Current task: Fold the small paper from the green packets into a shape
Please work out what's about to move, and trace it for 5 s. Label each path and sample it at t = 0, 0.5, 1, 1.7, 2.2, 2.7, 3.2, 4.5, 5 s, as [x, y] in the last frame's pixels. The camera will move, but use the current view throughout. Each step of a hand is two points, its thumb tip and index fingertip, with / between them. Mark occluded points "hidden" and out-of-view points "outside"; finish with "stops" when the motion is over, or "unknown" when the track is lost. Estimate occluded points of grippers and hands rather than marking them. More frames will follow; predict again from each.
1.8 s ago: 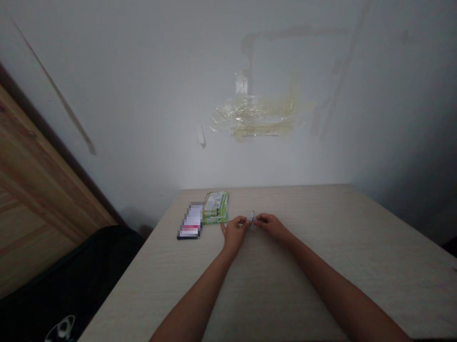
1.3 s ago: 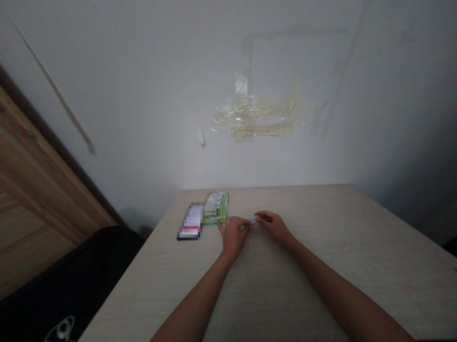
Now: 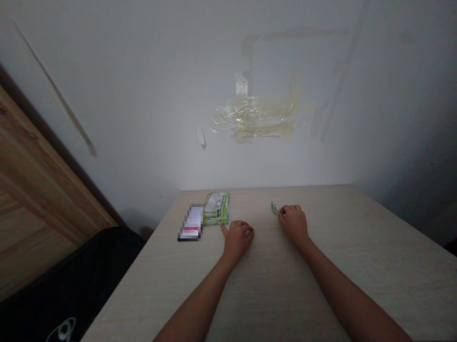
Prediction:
green and white printed paper sheet: [216, 204] [216, 204] [216, 206] [218, 208] [218, 207] [219, 207] [220, 207] [248, 218] [247, 221]
left hand: [252, 233]/[254, 232] [252, 232]/[254, 232] [239, 222]/[241, 217] [232, 220]/[230, 212] [229, 218]/[230, 215] [229, 217]/[229, 219] [228, 217]/[230, 218] [249, 235]/[251, 228] [248, 238]/[252, 230]
right hand: [282, 212]/[281, 214] [281, 213]/[281, 213] [280, 213]/[279, 211] [260, 228]/[253, 222] [259, 228]/[253, 224] [259, 227]/[253, 224] [258, 227]/[253, 225] [260, 228]/[253, 223] [260, 237]/[253, 223]

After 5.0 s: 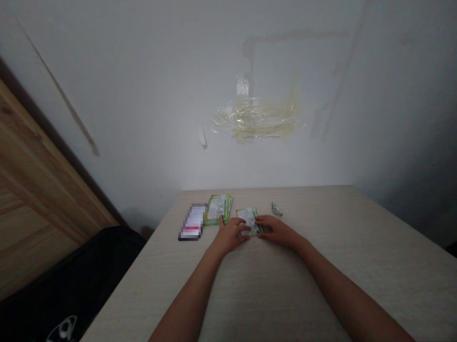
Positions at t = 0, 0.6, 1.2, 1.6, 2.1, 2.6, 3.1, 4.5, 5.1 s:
left hand: [249, 238]/[252, 230] [248, 233]/[250, 230] [248, 227]/[249, 217] [247, 227]/[250, 223] [249, 230]/[251, 227] [250, 229]/[252, 226] [253, 233]/[256, 231] [246, 230]/[247, 229] [246, 231]/[247, 228]
right hand: [260, 237]/[253, 223] [260, 234]/[255, 226] [260, 222]/[258, 215] [260, 223]/[259, 217] [261, 224]/[257, 224] [262, 225]/[257, 225] [262, 224]/[257, 220] [259, 225]/[253, 218] [258, 226]/[254, 220]

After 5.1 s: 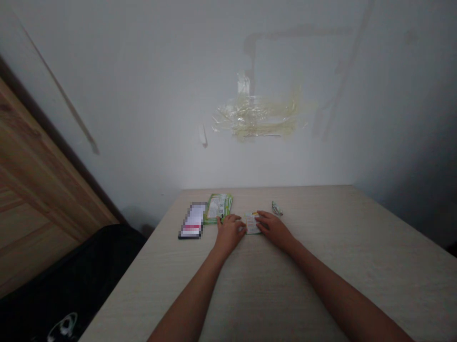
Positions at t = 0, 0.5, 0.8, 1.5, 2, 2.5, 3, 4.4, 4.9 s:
right hand: [258, 225]/[254, 219] [258, 225]/[254, 219] [258, 225]/[254, 219] [260, 224]/[256, 221] [260, 225]/[256, 222] [259, 225]/[256, 222] [259, 226]/[256, 224] [261, 225]/[258, 225] [261, 226]/[259, 227]

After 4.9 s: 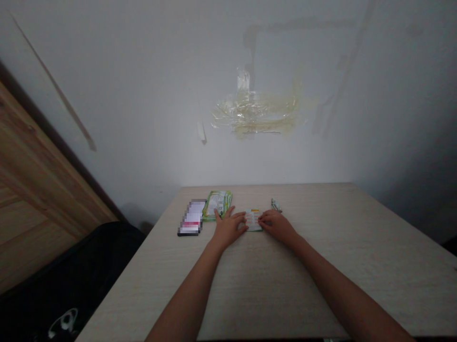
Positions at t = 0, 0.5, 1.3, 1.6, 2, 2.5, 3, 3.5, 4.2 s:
right hand: [260, 223]/[258, 224] [261, 221]/[257, 219] [260, 216]/[255, 214] [261, 218]/[258, 219] [262, 222]/[258, 223] [265, 223]/[261, 217] [264, 229]/[264, 225] stops

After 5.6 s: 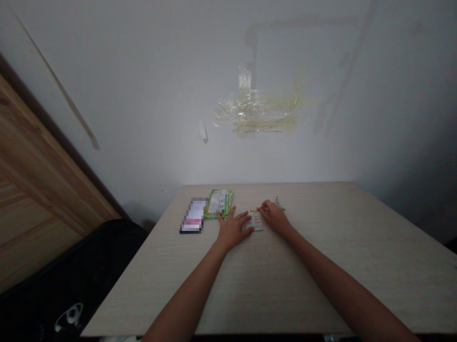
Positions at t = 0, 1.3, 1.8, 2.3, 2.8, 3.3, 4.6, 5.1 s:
right hand: [261, 209]/[262, 210] [263, 227]/[260, 222] [263, 230]/[262, 225] [262, 227]/[262, 225] [258, 218]/[260, 218] [256, 208]/[257, 208] [259, 220]/[257, 219] [262, 228]/[259, 226]

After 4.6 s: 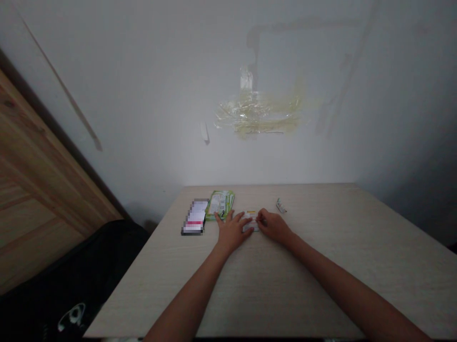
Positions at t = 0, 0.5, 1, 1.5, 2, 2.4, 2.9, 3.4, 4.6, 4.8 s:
right hand: [260, 222]/[259, 220] [264, 230]/[260, 227] [264, 233]/[261, 231] [262, 227]/[260, 225] [259, 218]/[259, 217] [258, 212]/[258, 210] [258, 209]/[257, 208] [258, 211]/[256, 207] [264, 233]/[254, 225] [265, 233]/[256, 225]

